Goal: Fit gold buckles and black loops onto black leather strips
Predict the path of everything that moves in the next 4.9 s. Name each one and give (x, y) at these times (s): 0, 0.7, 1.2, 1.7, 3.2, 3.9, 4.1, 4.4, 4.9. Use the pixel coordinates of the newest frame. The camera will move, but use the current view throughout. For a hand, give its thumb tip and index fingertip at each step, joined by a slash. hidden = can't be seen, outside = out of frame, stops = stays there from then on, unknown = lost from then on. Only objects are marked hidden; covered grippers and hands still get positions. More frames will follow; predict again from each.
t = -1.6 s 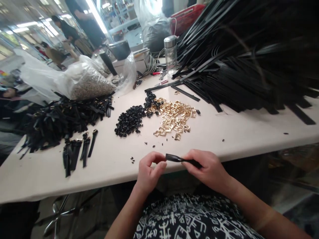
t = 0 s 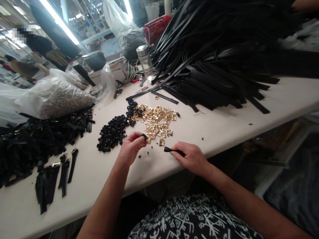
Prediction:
black leather strip: (176, 152) (163, 164) (169, 167) (170, 166) (180, 162) (175, 164) (167, 152) (169, 158) (171, 163)
gold buckle: hidden hidden hidden hidden hidden (163, 148) (166, 151) (164, 154) (162, 160)
small black loop: (144, 137) (158, 161) (164, 166) hidden hidden hidden hidden hidden hidden
left hand: (145, 137)/(143, 136) (161, 164)/(158, 161) (164, 169)/(162, 165) (162, 166)/(162, 166) (161, 143)/(161, 138) (159, 152)/(156, 149) (159, 150)/(155, 148) (163, 158)/(160, 150) (163, 164)/(159, 158)
right hand: (171, 152)/(172, 154) (166, 164)/(168, 168) (164, 172)/(160, 154) (171, 167)/(172, 171) (172, 153)/(170, 160) (169, 152)/(166, 159) (169, 154)/(169, 161) (166, 158)/(165, 162) (170, 164)/(166, 164)

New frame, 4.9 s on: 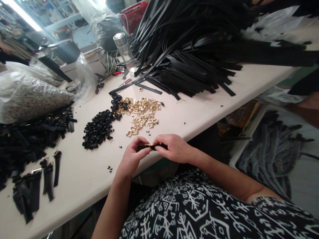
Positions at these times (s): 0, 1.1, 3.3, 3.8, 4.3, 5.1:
black leather strip: (158, 147) (157, 146) hidden hidden (137, 150) (134, 124)
gold buckle: (149, 146) (149, 145) hidden hidden (136, 156) (143, 143)

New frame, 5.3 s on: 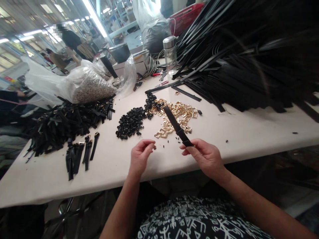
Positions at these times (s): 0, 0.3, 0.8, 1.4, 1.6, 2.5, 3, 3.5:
black leather strip: (177, 127) (181, 131) (181, 132) (168, 133) (167, 135) (167, 140) (168, 138) (161, 143)
small black loop: (179, 132) (181, 132) (181, 132) (168, 134) (167, 135) (167, 140) (168, 138) (165, 146)
small black loop: hidden hidden (137, 125) (169, 146) (169, 147) (172, 149) (177, 151) hidden
left hand: (154, 144)/(155, 143) (135, 130)/(135, 130) (138, 125)/(140, 124) (171, 146)/(168, 142) (170, 146)/(165, 144) (172, 153)/(170, 148) (175, 153)/(176, 150) (161, 142)/(161, 142)
right hand: (187, 147)/(184, 148) (191, 145)/(192, 151) (190, 147)/(190, 149) (175, 149)/(176, 153) (174, 151)/(176, 154) (175, 152)/(177, 157) (176, 157)/(173, 156) (176, 154)/(177, 158)

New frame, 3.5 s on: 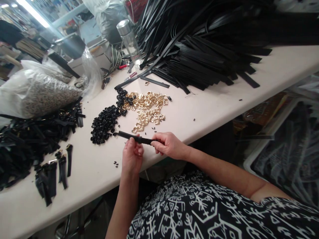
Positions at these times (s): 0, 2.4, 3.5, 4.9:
black leather strip: (136, 138) (46, 183) stops
black leather strip: hidden hidden (160, 96) (164, 145)
left hand: (134, 137)/(137, 137) (56, 167)/(57, 168) (132, 147)/(129, 140) (148, 159)/(147, 161)
right hand: (151, 144)/(154, 148) (153, 147)/(151, 147) (179, 102)/(174, 104) (160, 164)/(166, 172)

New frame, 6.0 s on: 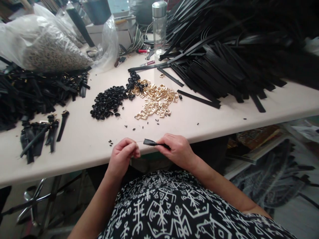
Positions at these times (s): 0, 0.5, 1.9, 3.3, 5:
black leather strip: (157, 143) (150, 147) (156, 147) (152, 157) hidden
left hand: (136, 143)/(136, 148) (148, 150)/(150, 143) (146, 142)/(144, 141) (144, 151)/(142, 163) unknown
right hand: (155, 146)/(157, 147) (152, 148)/(155, 150) (153, 158)/(158, 147) (159, 155)/(156, 162) (158, 73)/(156, 76)

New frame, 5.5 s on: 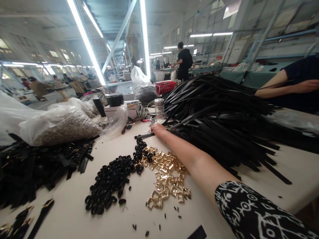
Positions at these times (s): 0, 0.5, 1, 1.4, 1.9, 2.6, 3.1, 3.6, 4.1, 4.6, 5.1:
black leather strip: hidden (151, 235) outside outside outside outside outside outside outside outside outside
small metal thread snips: hidden (157, 136) outside outside outside outside outside outside outside (182, 188) (179, 162)
right hand: (147, 132)/(149, 131) (162, 139)/(160, 137) outside outside outside outside outside outside outside (177, 185)/(180, 187) outside

